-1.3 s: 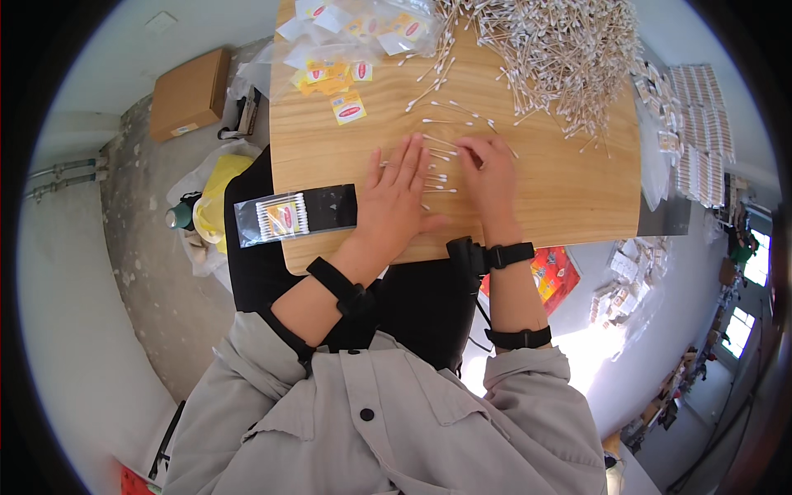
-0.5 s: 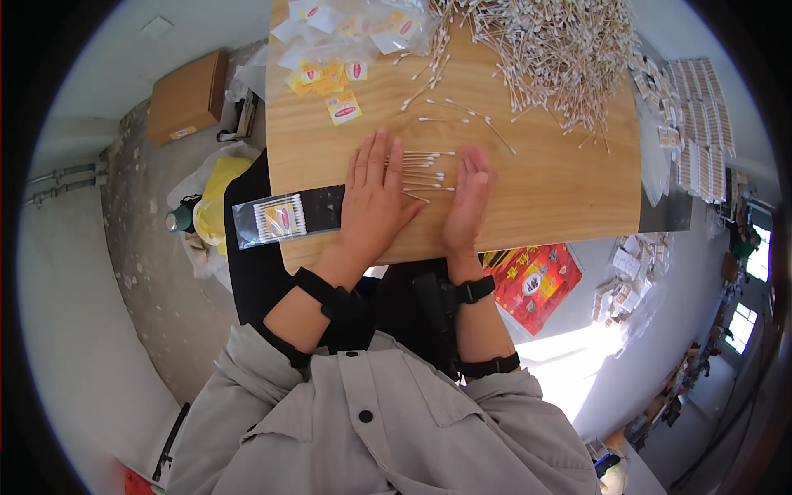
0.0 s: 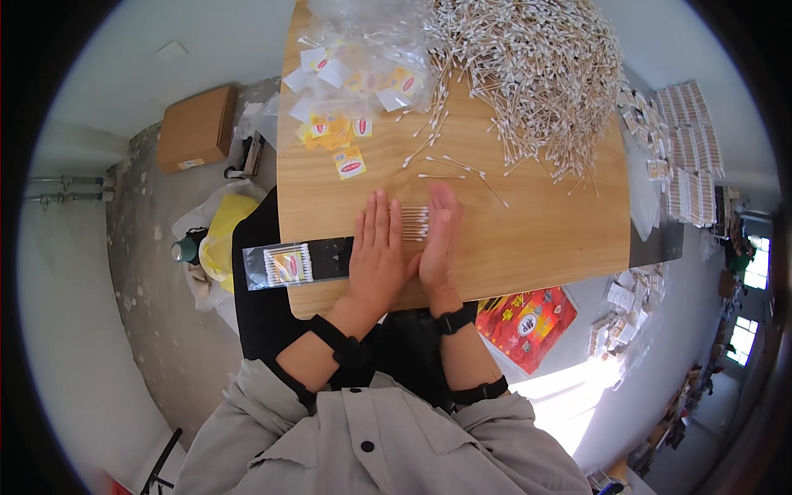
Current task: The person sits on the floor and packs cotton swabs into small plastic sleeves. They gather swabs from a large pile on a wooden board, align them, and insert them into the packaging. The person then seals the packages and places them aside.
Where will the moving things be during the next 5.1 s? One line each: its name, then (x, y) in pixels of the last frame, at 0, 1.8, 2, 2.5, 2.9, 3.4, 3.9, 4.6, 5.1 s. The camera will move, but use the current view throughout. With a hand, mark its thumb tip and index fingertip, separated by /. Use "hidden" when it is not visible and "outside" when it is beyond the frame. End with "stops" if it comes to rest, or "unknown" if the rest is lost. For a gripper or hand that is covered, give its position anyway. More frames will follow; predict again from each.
row of cotton swabs: (411, 224) (392, 247) (390, 245) (389, 244) (391, 243) (390, 244) (388, 246) (360, 251) (361, 251)
left hand: (417, 252)/(392, 198) (404, 289)/(372, 227) (407, 288)/(373, 226) (400, 289)/(368, 224) (403, 291)/(378, 223) (402, 296)/(373, 226) (400, 292)/(371, 226) (373, 285)/(341, 233) (375, 282)/(348, 232)
right hand: (453, 211)/(444, 186) (456, 213)/(455, 208) (423, 221)/(419, 210) (439, 203)/(448, 184) (489, 176)/(493, 169) (414, 220)/(412, 213) (423, 222)/(421, 197) (383, 228)/(385, 200) (390, 225)/(388, 199)

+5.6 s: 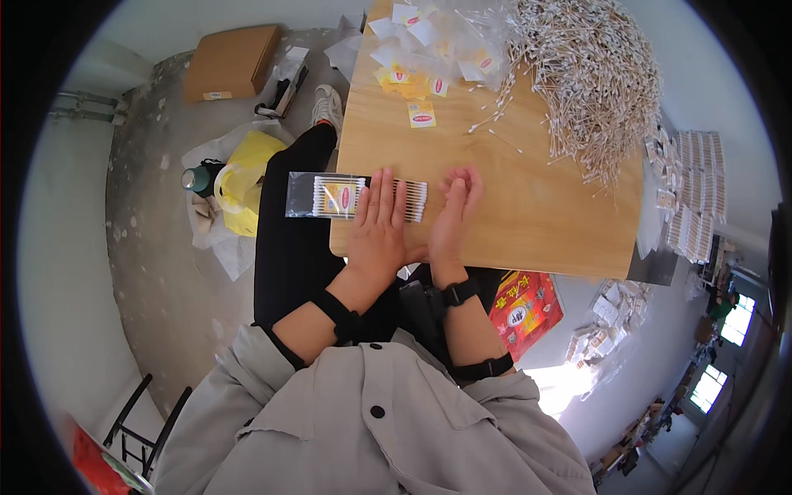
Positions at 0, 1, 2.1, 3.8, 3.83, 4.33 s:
row of cotton swabs: (411, 202) (410, 201) (393, 200) (397, 202) (397, 205) (392, 199)
left hand: (428, 248)/(400, 180) (412, 235)/(399, 182) (398, 244)/(370, 176) (404, 247)/(391, 186) (410, 253)/(391, 188) (310, 187)/(277, 160)
right hand: (463, 183)/(465, 164) (437, 181)/(440, 158) (427, 172)/(437, 142) stops

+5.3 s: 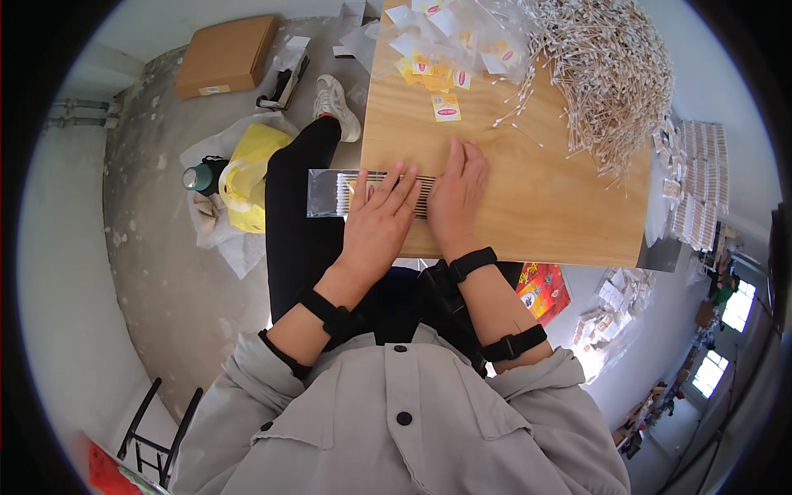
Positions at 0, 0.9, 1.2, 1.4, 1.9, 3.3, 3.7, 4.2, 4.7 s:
clear plastic swab sleeve with yellow label: (340, 193) (356, 192) (357, 193) (358, 194) (334, 194) (362, 192) stops
flat black loading plate: (422, 197) (397, 194) (397, 195) (397, 194) (419, 198) (399, 193) stops
row of cotton swabs: (420, 197) (417, 195) (412, 195) (413, 195) (416, 197) (413, 194) (402, 192) stops
left hand: (406, 216)/(419, 183) (331, 169)/(340, 177) (333, 170)/(343, 176) (331, 170)/(340, 175) (403, 218)/(412, 173) (334, 169)/(343, 176) stops
right hand: (446, 170)/(455, 139) (449, 166)/(455, 139) (445, 166)/(449, 138) (447, 166)/(450, 137) (443, 168)/(448, 138) (447, 169)/(447, 138) (429, 162)/(431, 135) (415, 162)/(421, 132) (431, 181)/(432, 159)

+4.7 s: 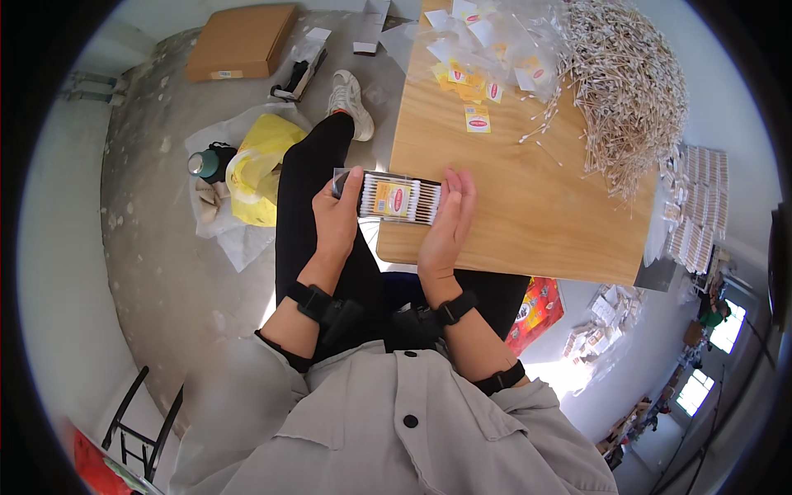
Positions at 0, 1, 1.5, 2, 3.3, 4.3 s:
flat black loading plate: (424, 202) (424, 202) (446, 205) stops
row of cotton swabs: hidden hidden hidden (516, 176) (508, 196) (516, 205)
left hand: (357, 169)/(365, 180) (347, 174)/(354, 181) (421, 211)/(422, 188) (509, 223)/(517, 174) (498, 248)/(515, 205) (508, 242)/(518, 183)
right hand: (458, 192)/(458, 169) (429, 186)/(440, 163) (527, 160)/(531, 147) (517, 178)/(518, 173) (522, 187)/(523, 177) (533, 201)/(537, 191)

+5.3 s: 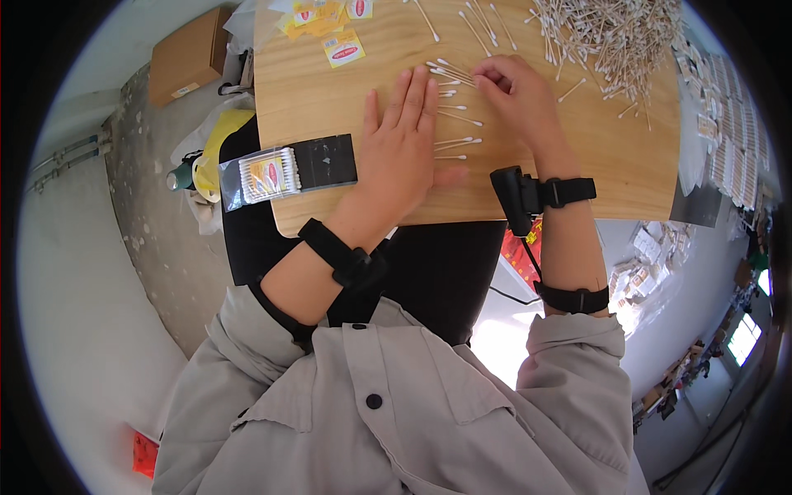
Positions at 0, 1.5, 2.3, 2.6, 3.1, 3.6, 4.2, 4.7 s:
row of cotton swabs: (450, 111) (449, 118) (426, 117) (426, 118) (401, 147) stops
single cotton swab: hidden hidden hidden hidden hidden (403, 122) (437, 69) (437, 69)
left hand: (459, 169)/(432, 81) (458, 154)/(420, 81) (430, 148)/(386, 77) (434, 163)/(396, 89) (414, 195)/(381, 118) (420, 197)/(383, 118) (417, 193)/(379, 118) (403, 181)/(379, 120)
right hand: (479, 79)/(478, 73) (517, 93)/(486, 67) (506, 87)/(476, 61) (493, 95)/(466, 66) (431, 119)/(426, 96) (420, 121)/(423, 110) (448, 123)/(433, 97) (440, 120)/(423, 98)

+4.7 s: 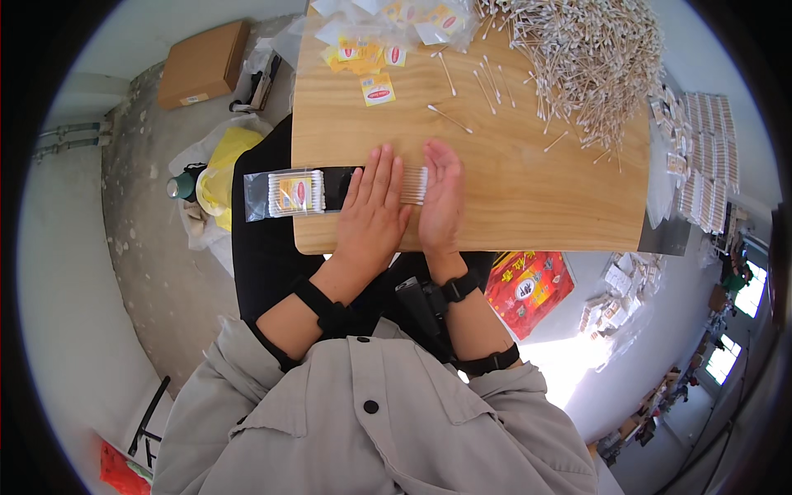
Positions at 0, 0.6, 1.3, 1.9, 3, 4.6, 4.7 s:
clear plastic swab sleeve with yellow label: (287, 193) (287, 193) (287, 193) (287, 193) (302, 190) stops
row of cotton swabs: (411, 184) (409, 188) (388, 184) (371, 185) (357, 186) (334, 190) (334, 189)
single cotton swab: (449, 119) (404, 144) hidden hidden hidden hidden hidden
left hand: (409, 212)/(396, 157) (419, 233)/(395, 162) (390, 216)/(370, 163) (391, 232)/(358, 165) (266, 168)/(270, 173) (274, 167)/(285, 178) (275, 167)/(285, 178)
right hand: (448, 162)/(434, 142) (432, 152)/(430, 146) (411, 160)/(403, 141) (389, 155)/(393, 124) (389, 146)/(393, 123) (354, 153)/(353, 125) (354, 152)/(352, 123)

